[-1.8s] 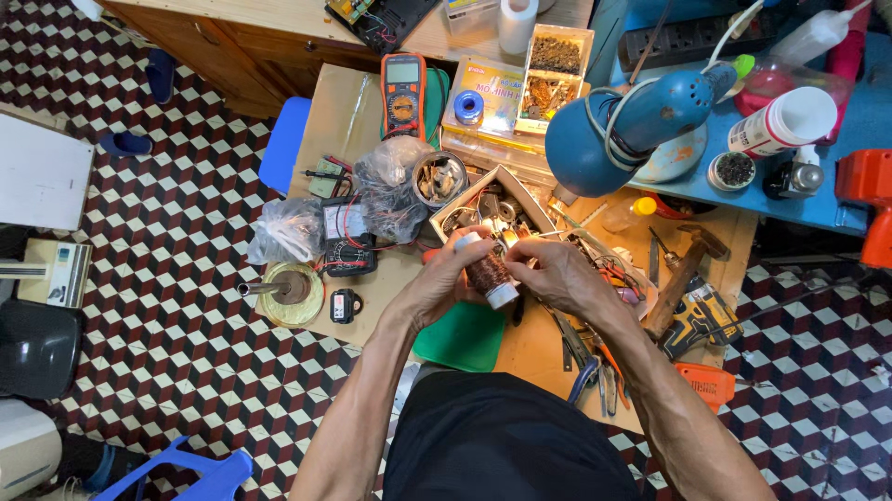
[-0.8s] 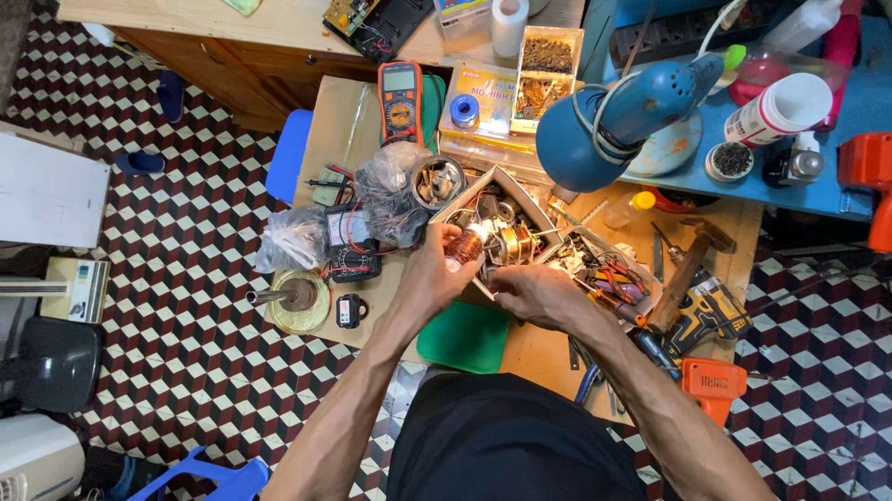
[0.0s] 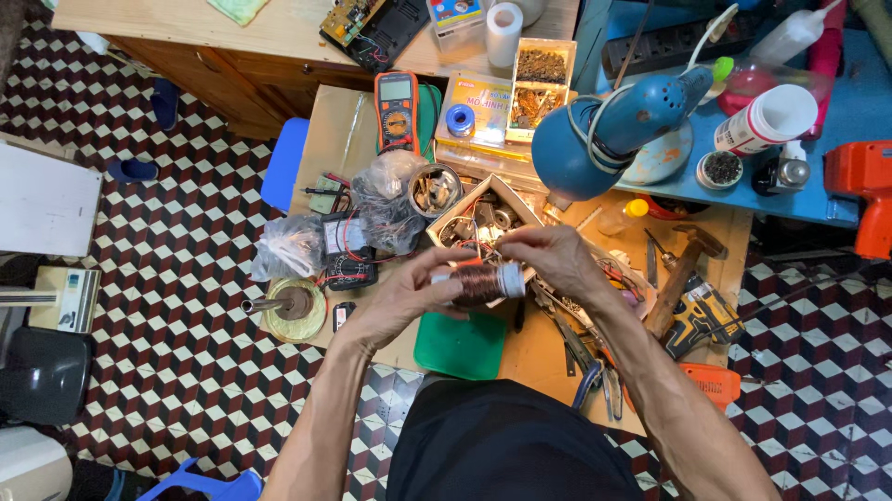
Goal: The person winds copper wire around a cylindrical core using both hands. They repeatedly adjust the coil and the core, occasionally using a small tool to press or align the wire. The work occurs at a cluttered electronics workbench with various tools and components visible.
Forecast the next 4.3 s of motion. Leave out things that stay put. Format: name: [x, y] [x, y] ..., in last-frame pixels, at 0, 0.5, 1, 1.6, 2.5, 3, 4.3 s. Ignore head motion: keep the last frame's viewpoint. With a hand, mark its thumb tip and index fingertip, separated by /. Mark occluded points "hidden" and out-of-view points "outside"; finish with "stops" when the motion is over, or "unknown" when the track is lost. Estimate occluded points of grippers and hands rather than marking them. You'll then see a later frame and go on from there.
white core wound with copper wire: [478, 283] [469, 229] [490, 275] [476, 264] [493, 294] [481, 258] [493, 264]
left hand: [462, 283]/[476, 255] [456, 236]/[455, 221] [484, 283]/[485, 255] [471, 273]/[465, 247] [478, 300]/[483, 274] [481, 266]/[474, 247] [489, 270]/[481, 253]
right hand: [507, 250]/[499, 245] [503, 294]/[498, 294] [512, 229]/[508, 237] [505, 258]/[503, 266] [503, 233]/[498, 240] [508, 256]/[508, 264] [518, 239]/[512, 243]

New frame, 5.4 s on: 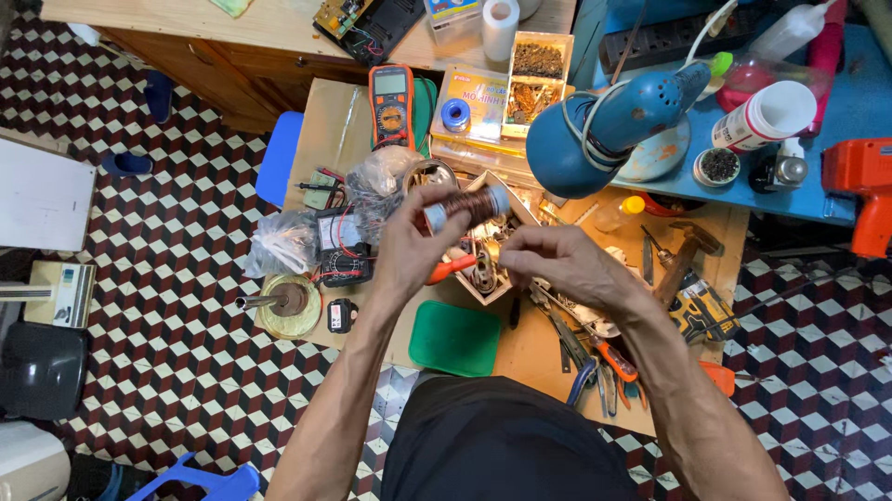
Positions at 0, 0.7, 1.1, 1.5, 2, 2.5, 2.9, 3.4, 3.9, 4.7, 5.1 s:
white core wound with copper wire: [467, 209] [493, 265] [460, 214] [495, 282] [471, 201] [492, 247] [461, 212] [463, 186] [496, 255] [497, 239] [472, 172]
left hand: [466, 218]/[454, 188] [484, 265]/[485, 252] [446, 217]/[447, 208] [487, 276]/[488, 268] [459, 207]/[456, 193] [475, 238]/[491, 230] [464, 218]/[454, 197] [441, 184]/[448, 177] [483, 231]/[488, 239] [491, 239]/[487, 222] [442, 166]/[463, 166]
right hand: [509, 258]/[503, 269] [514, 232]/[508, 240] [501, 258]/[498, 268] [487, 237]/[497, 255] [499, 243]/[496, 253] [496, 179]/[498, 202] [497, 234]/[501, 241] [507, 224]/[498, 248] [502, 223]/[493, 242] [483, 177]/[507, 188] [509, 202]/[491, 231]

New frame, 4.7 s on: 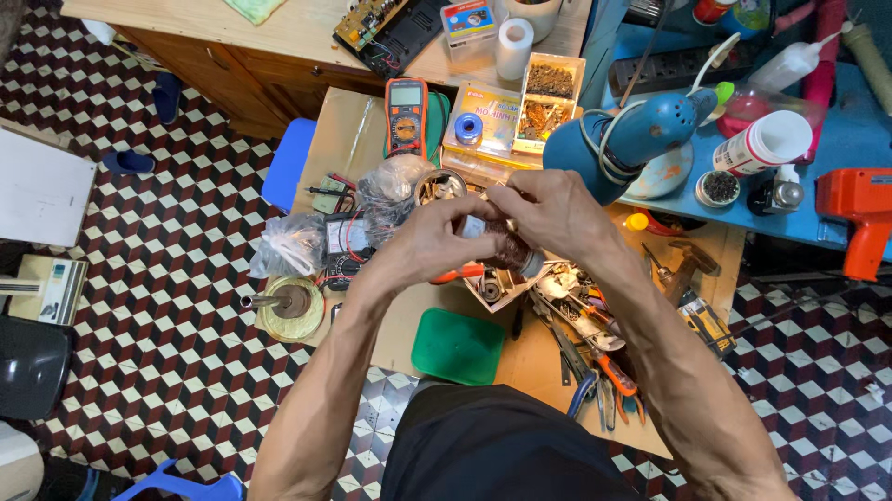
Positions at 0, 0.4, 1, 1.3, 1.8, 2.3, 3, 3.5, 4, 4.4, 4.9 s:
white core wound with copper wire: [505, 248] [482, 184] [475, 202] [481, 197] [528, 235] [609, 283] [590, 266] [568, 268] [572, 339] [623, 320] [563, 245]
small yellow bobbin of copper wire: [492, 260] [492, 260] [492, 260] [492, 260] [506, 256] [516, 254] [517, 269] [517, 270] [515, 271] [518, 270] [510, 268]
left hand: [499, 248]/[494, 231] [454, 176]/[472, 178] [474, 203]/[456, 188] [473, 201]/[463, 188] [541, 255]/[510, 219] [522, 277]/[498, 232] [534, 278]/[516, 245] [530, 283]/[515, 247] [531, 280]/[512, 249] [527, 258]/[511, 237] [569, 281]/[559, 206]
right hand: [493, 188]/[514, 201] [514, 214]/[494, 241] [501, 233]/[501, 256] [510, 234]/[503, 241] [558, 225]/[532, 227] [628, 269]/[615, 257] [608, 249]/[591, 242] [582, 253]/[566, 249] [587, 325]/[570, 314] [648, 312]/[621, 294] [587, 230]/[587, 214]

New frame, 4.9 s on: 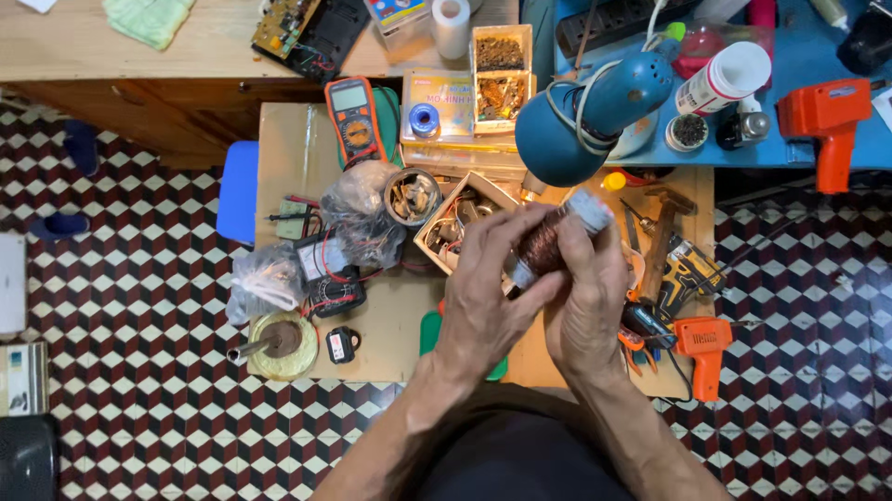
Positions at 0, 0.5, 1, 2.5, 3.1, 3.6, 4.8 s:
white core wound with copper wire: [553, 241] [447, 194] [505, 287] [516, 281] [488, 260] [437, 227] [478, 242]
small yellow bobbin of copper wire: [508, 267] [515, 292] stops
left hand: [567, 276]/[542, 204] [476, 234]/[434, 167] [489, 305]/[479, 267] [511, 288]/[498, 260] [495, 266]/[475, 244] [443, 229]/[424, 217] [458, 242]/[467, 233]
right hand: [575, 220]/[569, 200] [533, 279]/[520, 260] [504, 260]/[487, 256] [459, 196]/[477, 219] [477, 208]/[492, 218] [488, 236]/[491, 252] [485, 220]/[483, 243]

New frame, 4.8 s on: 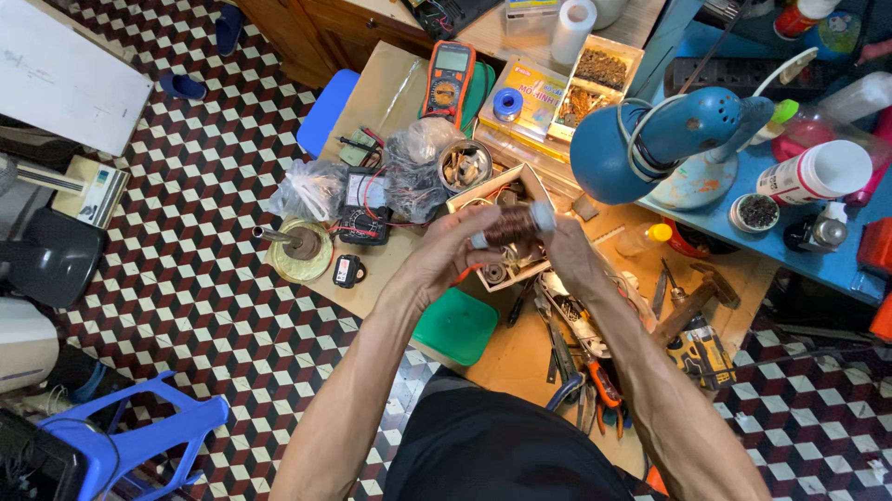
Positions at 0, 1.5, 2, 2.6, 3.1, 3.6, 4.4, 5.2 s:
white core wound with copper wire: [510, 225] [438, 98] [514, 261] [501, 250] [497, 164] [489, 135] [499, 189] [499, 210]
left hand: [491, 213]/[505, 216] [460, 128]/[435, 90] [490, 283]/[497, 242] [482, 238]/[496, 237] [517, 184]/[491, 140] [470, 148]/[479, 142] [504, 193]/[490, 182] [510, 219]/[493, 193]
right hand: [526, 214]/[516, 237] [550, 246]/[539, 246] [544, 215]/[539, 230] [518, 227]/[513, 240] [555, 188]/[549, 181] [530, 199]/[520, 216] [528, 237]/[526, 246] [524, 224]/[525, 238]

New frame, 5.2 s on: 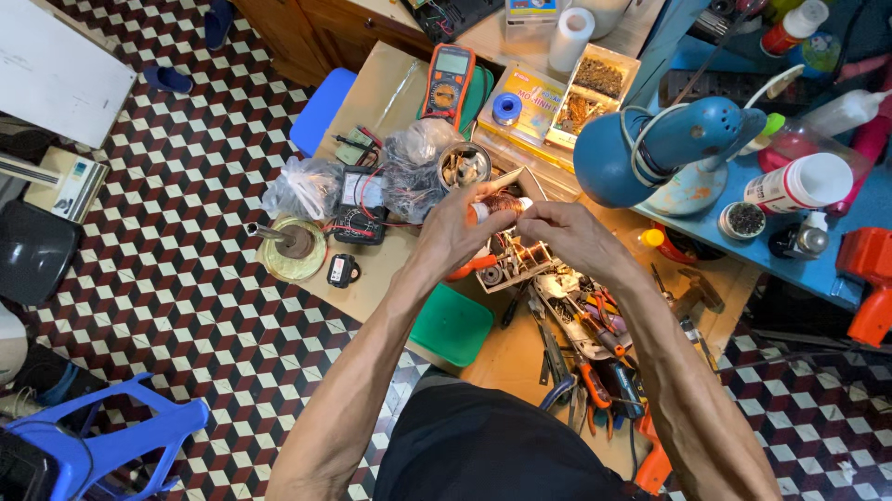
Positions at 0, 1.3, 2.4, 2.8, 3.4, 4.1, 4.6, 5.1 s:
white core wound with copper wire: [499, 209] [564, 295] [582, 281] [577, 244] [498, 220] [501, 228] [493, 195] [495, 200]
left hand: [510, 218]/[493, 192] [520, 269]/[507, 231] [543, 282]/[545, 258] [575, 263]/[576, 225] [506, 238]/[493, 197] [508, 221]/[493, 203] [496, 181]/[479, 180] [470, 181]/[486, 189]
right hand: [523, 223]/[523, 236] [559, 277]/[574, 272] [610, 269]/[608, 258] [617, 243]/[603, 223] [537, 218]/[526, 225] [531, 207]/[527, 219] [515, 230]/[512, 236] [515, 217]/[503, 218]

